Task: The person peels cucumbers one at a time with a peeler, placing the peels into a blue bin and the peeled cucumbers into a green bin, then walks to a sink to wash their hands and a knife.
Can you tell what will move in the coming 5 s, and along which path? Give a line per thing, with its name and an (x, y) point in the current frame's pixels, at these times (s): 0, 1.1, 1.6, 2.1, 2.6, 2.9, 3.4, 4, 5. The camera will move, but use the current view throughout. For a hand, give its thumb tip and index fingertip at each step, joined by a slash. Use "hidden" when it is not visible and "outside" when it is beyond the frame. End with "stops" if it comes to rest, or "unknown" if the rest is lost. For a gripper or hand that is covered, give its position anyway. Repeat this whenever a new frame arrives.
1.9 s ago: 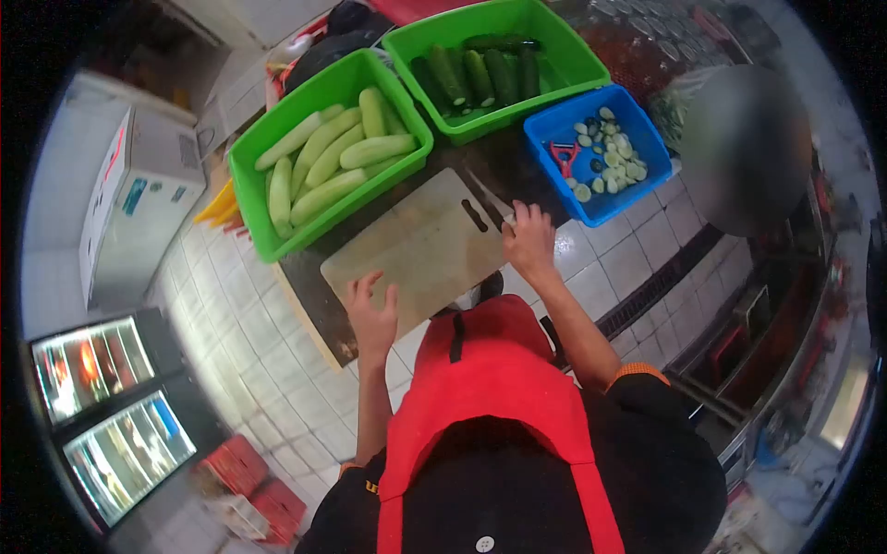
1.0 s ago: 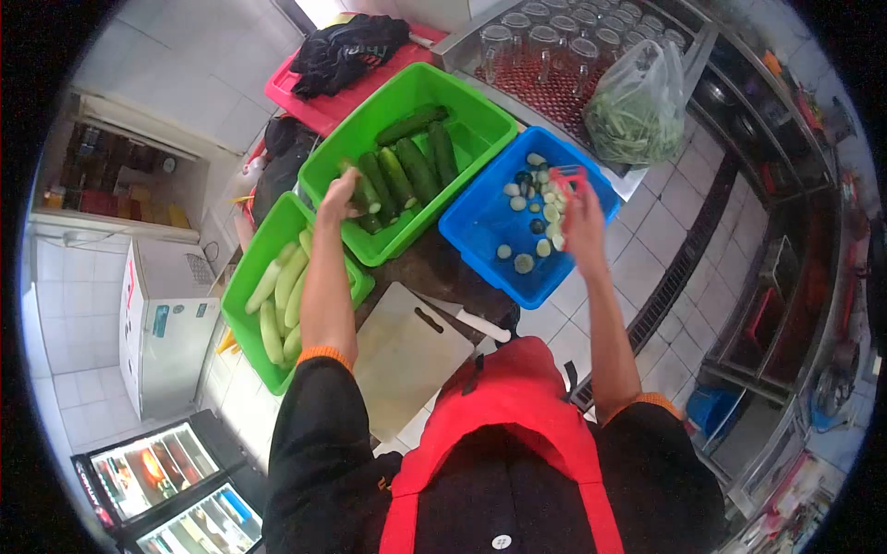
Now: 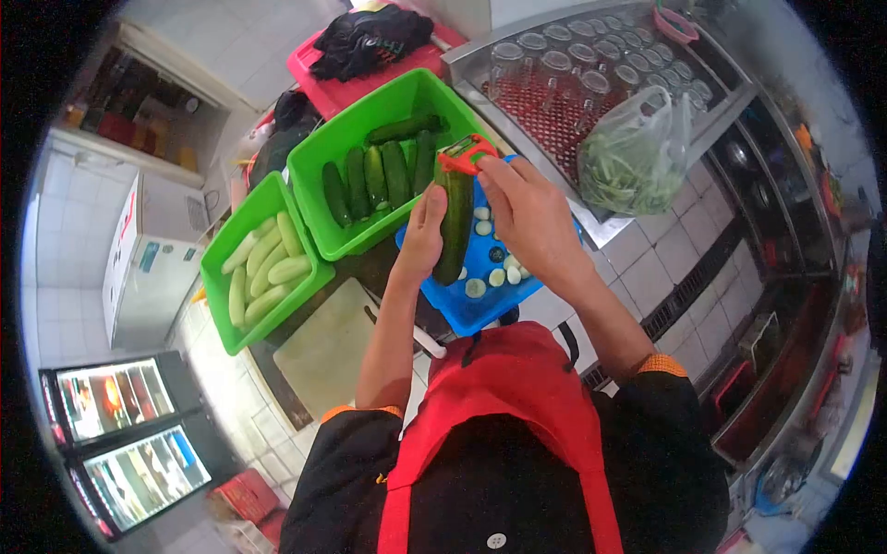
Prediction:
red peeler: (470, 155) (432, 217) (427, 156) (464, 264) (468, 257) (449, 154) (465, 278) (437, 229) (456, 254)
green cucumber: (453, 222) (401, 207) (431, 218) (392, 215) (402, 215) (437, 223) (390, 207) (402, 212) (395, 213)
left hand: (429, 181)/(459, 180) (361, 185)/(399, 177) (392, 186)/(427, 180) (343, 196)/(388, 182) (360, 190)/(398, 182) (395, 185)/(438, 187) (342, 187)/(379, 172) (360, 186)/(394, 178) (347, 190)/(381, 179)
right hand: (489, 179)/(488, 164) (455, 217)/(458, 212) (453, 171)/(454, 165) (483, 266)/(484, 262) (485, 250)/(489, 247) (472, 164)/(474, 160) (483, 268)/(485, 265) (463, 236)/(464, 231) (475, 257)/(480, 256)

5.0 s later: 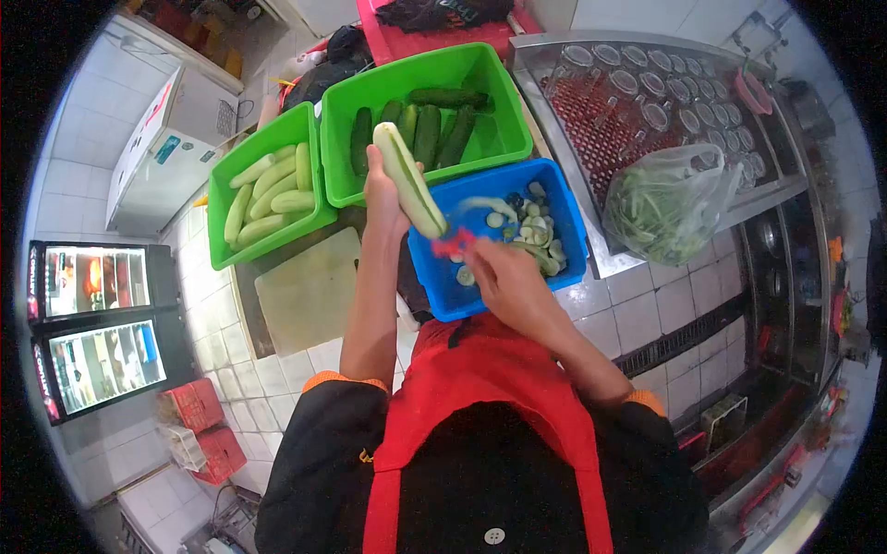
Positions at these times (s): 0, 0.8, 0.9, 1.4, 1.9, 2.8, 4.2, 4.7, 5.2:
red peeler: (455, 244) (461, 262) (473, 248) (461, 140) (459, 159) (472, 143) (460, 239) (456, 240) (451, 212)
green cucumber: (410, 180) (412, 174) (418, 175) (445, 195) (434, 188) (452, 205) (412, 177) (418, 192) (421, 188)
left hand: (369, 144)/(407, 143) (368, 138)/(408, 138) (375, 133)/(417, 135) (419, 135)/(455, 144) (394, 137)/(436, 140) (427, 143)/(470, 158) (372, 141)/(411, 140) (385, 143)/(428, 153) (382, 135)/(427, 140)
right hand: (473, 252)/(479, 253) (478, 269)/(481, 265) (489, 257)/(493, 253) (478, 163)/(483, 156) (475, 180)/(483, 179) (491, 157)/(502, 160) (479, 250)/(482, 248) (481, 246)/(486, 244) (472, 223)/(481, 222)

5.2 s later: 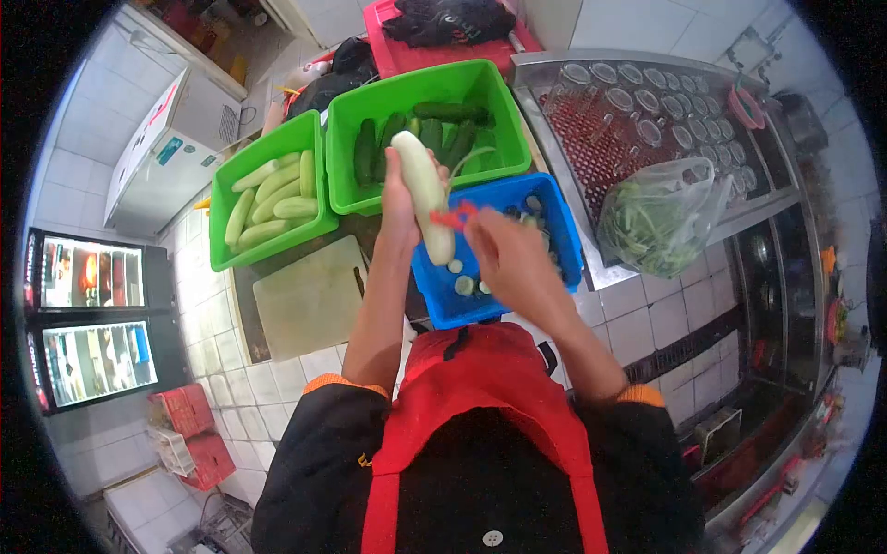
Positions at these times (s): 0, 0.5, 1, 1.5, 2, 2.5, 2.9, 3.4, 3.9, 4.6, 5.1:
red peeler: (455, 217) (525, 286) (546, 280) (542, 282) (517, 208) (481, 110) (466, 229) (490, 208) (491, 152) (465, 211) (485, 173)
green cucumber: (425, 195) (408, 170) (290, 174) (272, 183) stops
large dark green cucumber: (391, 132) (391, 132) (391, 132) (379, 128) (358, 89) (444, 186) (426, 160) (424, 184) (457, 217) (438, 187) (454, 185)
left hand: (389, 143)/(432, 150) (363, 147)/(388, 140) (273, 157)/(267, 168) (409, 128)/(389, 136) (383, 83)/(417, 100) (424, 145)/(469, 155) (397, 137)/(440, 139) (396, 139)/(439, 147) (438, 174)/(458, 162) (401, 152)/(439, 154) (413, 151)/(462, 159)
right hand: (474, 228)/(483, 228) (542, 292)/(541, 291) (558, 284)/(555, 287) (553, 285)/(550, 291) (535, 219)/(531, 210) (502, 137)/(505, 123) (481, 247)/(482, 237) (505, 227)/(511, 217) (508, 177)/(519, 172) (483, 225)/(492, 229) (503, 196)/(511, 194)

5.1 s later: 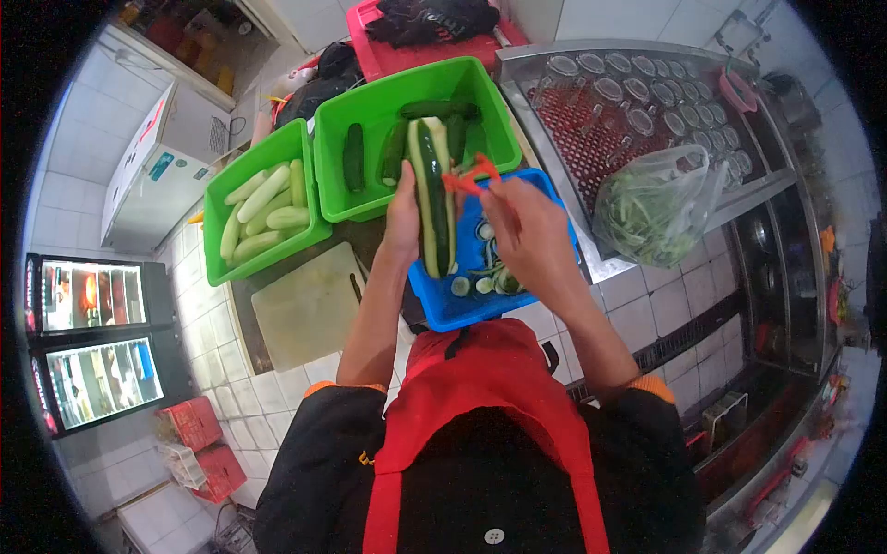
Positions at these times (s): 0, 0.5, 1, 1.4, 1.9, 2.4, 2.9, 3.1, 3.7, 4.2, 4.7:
red peeler: (471, 176) (442, 235) (435, 128) (445, 292) (445, 138) (475, 171) (491, 198) (472, 210) (454, 165) (437, 276) (446, 161)
large dark green cucumber: (434, 197) (400, 187) (438, 202) (392, 184) (425, 211) (443, 227) (457, 225) (444, 205) (425, 200) (383, 186) (417, 206)
left hand: (399, 156)/(449, 161) (368, 161)/(411, 163) (408, 163)/(441, 158) (353, 161)/(393, 158) (399, 163)/(438, 176) (427, 177)/(458, 188) (447, 179)/(469, 179) (419, 159)/(447, 164) (388, 162)/(427, 160) (344, 159)/(385, 152) (380, 159)/(426, 164)
right hand: (492, 198)/(499, 195) (459, 246)/(470, 248) (455, 146)/(465, 147) (460, 297)/(467, 293) (462, 150)/(473, 148) (490, 189)/(499, 191) (506, 215)/(515, 218) (483, 234)/(495, 236) (472, 188)/(480, 183) (457, 279)/(463, 275) (467, 186)/(475, 179)

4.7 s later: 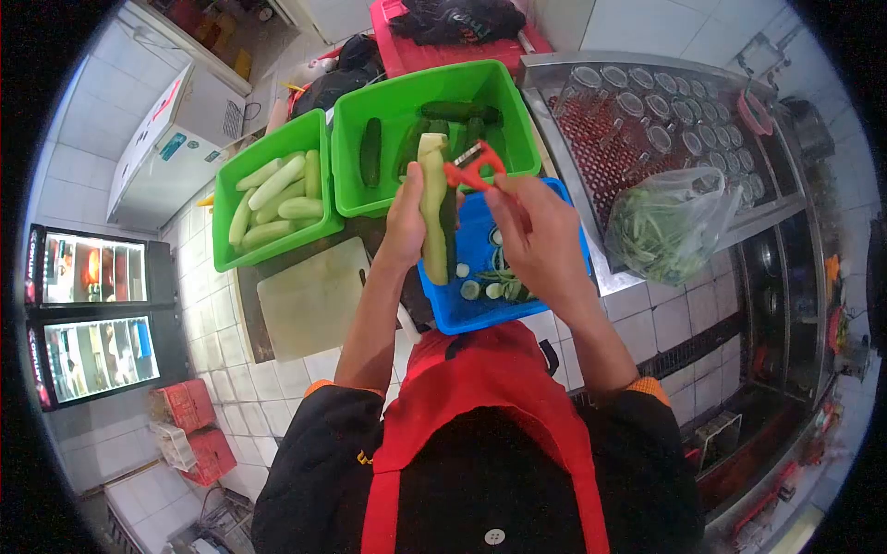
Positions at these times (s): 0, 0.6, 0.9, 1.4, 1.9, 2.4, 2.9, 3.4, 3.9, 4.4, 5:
red peeler: (474, 168) (450, 279) (464, 173) (459, 282) (477, 159) (459, 271) (456, 150) (455, 291) (472, 155) (453, 297) (433, 224)
large dark green cucumber: (438, 209) (399, 191) (433, 199) (399, 189) (448, 218) (405, 202) (450, 226) (391, 194) (451, 229) (394, 200) (407, 213)
left hand: (404, 159)/(450, 167) (353, 147)/(393, 148) (402, 155)/(435, 155) (359, 148)/(395, 149) (416, 155)/(460, 169) (356, 154)/(402, 155) (409, 160)/(452, 161) (336, 164)/(384, 158) (416, 160)/(460, 171) (343, 164)/(387, 159) (358, 161)/(407, 158)
right hand: (494, 195)/(502, 188) (472, 286)/(478, 281) (482, 200)/(491, 196) (476, 288)/(482, 283) (496, 184)/(504, 177) (474, 288)/(483, 286) (475, 170)/(487, 170) (473, 299)/(478, 295) (489, 175)/(499, 172) (473, 299)/(480, 299) (456, 234)/(469, 231)

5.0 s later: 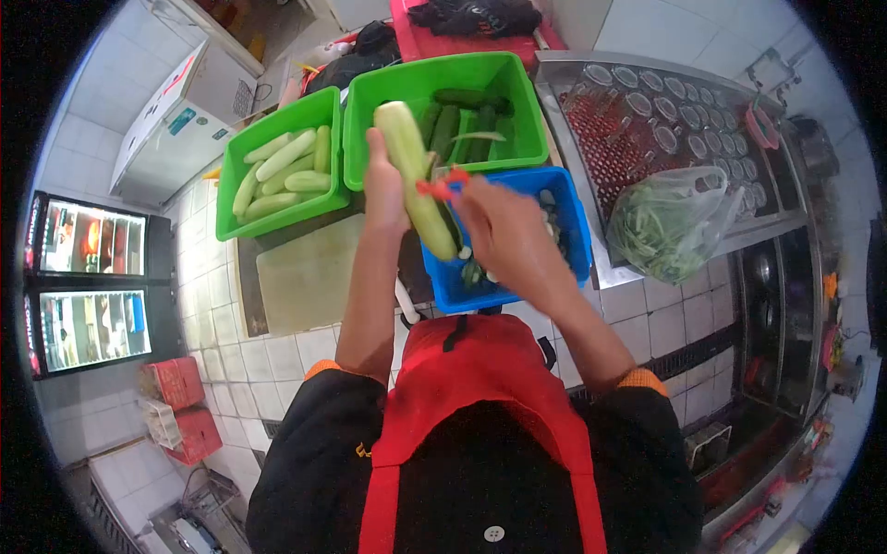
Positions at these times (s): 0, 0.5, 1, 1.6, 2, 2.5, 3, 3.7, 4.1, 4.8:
red peeler: (443, 187) (474, 211) (497, 198) (451, 215) (509, 232) (551, 263) (554, 249) (539, 165) (474, 66) (468, 216)
large dark green cucumber: (417, 180) (408, 164) (407, 176) (411, 176) (393, 151) (332, 162) (285, 162) stops
dark green cucumber: (385, 114) (385, 114) (385, 114) (385, 114) (385, 114) (385, 114) (365, 104) (403, 90) (445, 119) (407, 95)
left hand: (374, 127)/(421, 130) (352, 134)/(398, 131) (361, 129)/(408, 132) (370, 120)/(413, 133) (345, 119)/(388, 121) (302, 132)/(314, 132) (396, 124)/(373, 111) (408, 84)/(436, 94) (426, 108)/(461, 110) (383, 100)/(422, 97)
right hand: (466, 197)/(479, 197) (491, 236)/(497, 228) (516, 217)/(522, 208) (474, 231)/(476, 225) (527, 240)/(525, 241) (566, 263)/(570, 271) (564, 252)/(563, 259) (553, 183)/(548, 171) (497, 92)/(497, 72) (484, 233)/(483, 218)

